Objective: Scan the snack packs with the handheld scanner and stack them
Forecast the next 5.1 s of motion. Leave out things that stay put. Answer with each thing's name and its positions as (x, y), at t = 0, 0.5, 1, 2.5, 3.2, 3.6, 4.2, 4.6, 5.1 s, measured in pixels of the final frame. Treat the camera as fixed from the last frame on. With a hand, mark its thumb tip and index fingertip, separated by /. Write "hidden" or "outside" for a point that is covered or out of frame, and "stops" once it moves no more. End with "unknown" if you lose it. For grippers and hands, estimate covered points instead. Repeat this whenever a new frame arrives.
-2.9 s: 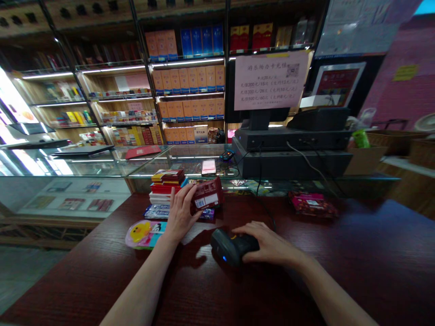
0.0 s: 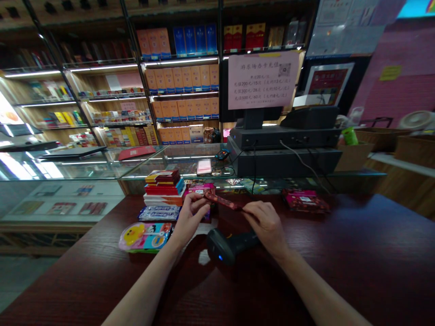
pink and brown snack pack: (223, 201) (223, 208) (226, 206) (229, 196) (285, 191) (304, 188) (308, 191) (305, 193) (307, 195)
left hand: (209, 205)/(202, 199) (206, 203)/(200, 199) (209, 205)/(200, 198) (213, 209)/(216, 186) (265, 200)/(271, 178) (286, 198)/(290, 176) (294, 200)/(295, 181) (296, 200)/(295, 184) (298, 198)/(297, 190)
right hand: (246, 211)/(242, 213) (243, 214)/(235, 216) (244, 209)/(238, 205) (248, 211)/(242, 193) (307, 207)/(300, 188) (328, 204)/(318, 184) (328, 203)/(315, 187) (326, 204)/(314, 191) (325, 204)/(315, 192)

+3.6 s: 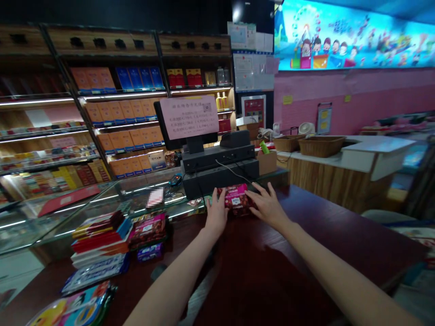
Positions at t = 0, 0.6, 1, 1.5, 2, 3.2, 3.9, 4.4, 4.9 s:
pink and brown snack pack: (236, 197) (244, 198) (243, 200) (244, 201) (245, 201) (246, 200) (242, 203) stops
left hand: (225, 210)/(226, 190) (236, 208)/(234, 192) (237, 208)/(236, 194) (238, 207)/(237, 199) (238, 210)/(238, 201) (240, 215)/(240, 199) (219, 220)/(223, 212) (182, 227)/(188, 220) (145, 237)/(153, 226)
right hand: (253, 205)/(243, 192) (258, 203)/(248, 193) (258, 205)/(249, 196) (257, 205)/(251, 197) (259, 206)/(252, 198) (259, 207)/(252, 197) (244, 214)/(236, 205) (214, 223)/(206, 215) (185, 233)/(176, 225)

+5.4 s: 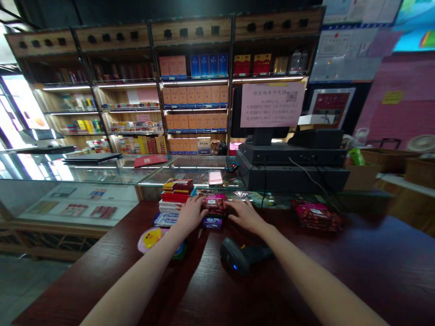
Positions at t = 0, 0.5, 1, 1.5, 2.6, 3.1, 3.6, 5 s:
pink and brown snack pack: (213, 202) (212, 203) (215, 204) (227, 207) (237, 213) (238, 211) (240, 213) (218, 203)
left hand: (207, 210)/(206, 197) (209, 212)/(205, 200) (206, 212)/(208, 202) (215, 217)/(221, 206) (224, 215)/(225, 208) (222, 213)/(223, 207) (226, 227)/(232, 201) (210, 216)/(210, 194)
right hand: (231, 216)/(223, 203) (226, 215)/(220, 202) (230, 217)/(224, 205) (242, 217)/(238, 208) (253, 217)/(249, 216) (253, 212)/(249, 213) (257, 207)/(255, 217) (254, 250)/(242, 232)

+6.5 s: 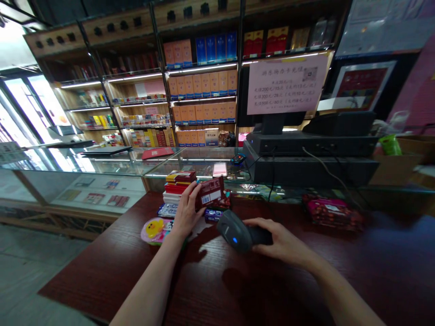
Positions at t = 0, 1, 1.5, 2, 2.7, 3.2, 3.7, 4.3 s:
black handheld barcode scanner: (241, 234) (240, 238) (238, 248) (242, 248) stops
pink and brown snack pack: (210, 192) (210, 192) (210, 192) (216, 194) (238, 205) (241, 206) (239, 206) (238, 213)
right hand: (254, 249)/(241, 226) (253, 253)/(241, 231) (254, 263)/(238, 236) (249, 236)/(241, 220) (255, 211)/(253, 200) (254, 212)/(258, 215) (254, 210)/(258, 216) (259, 214)/(254, 211)

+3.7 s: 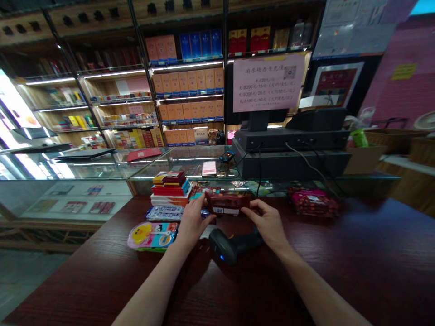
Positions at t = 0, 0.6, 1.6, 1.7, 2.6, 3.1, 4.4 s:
pink and brown snack pack: (228, 204) (227, 211) (220, 215) (220, 214) (245, 201) (287, 200) (315, 191)
left hand: (212, 214)/(208, 192) (203, 213)/(213, 207) (198, 206)/(206, 201) (199, 207)/(206, 201) (236, 216)/(229, 184) (275, 218)/(280, 185) (310, 199)/(304, 180)
right hand: (242, 206)/(246, 212) (247, 210)/(242, 207) (236, 230)/(233, 204) (237, 226)/(233, 203) (263, 212)/(259, 192) (305, 212)/(302, 192) (330, 202)/(326, 191)

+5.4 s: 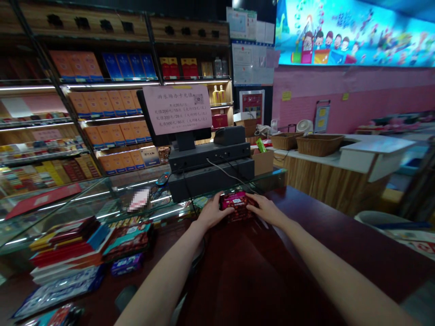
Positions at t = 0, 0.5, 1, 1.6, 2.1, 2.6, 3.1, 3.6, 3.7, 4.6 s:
teal and brown snack pack: (128, 238) (128, 238) (128, 238) (128, 238) (128, 238) (132, 238) (133, 239) (145, 238) (145, 238) (140, 242)
left hand: (233, 209)/(223, 192) (223, 206)/(219, 197) unknown
right hand: (248, 205)/(244, 194) (255, 208)/(247, 196) (237, 213)/(228, 202) (203, 221)/(196, 212) (171, 236)/(163, 228) (148, 245)/(139, 236) (154, 249)/(143, 239) (158, 243)/(154, 239) (156, 245)/(153, 241) (154, 237)/(155, 239)

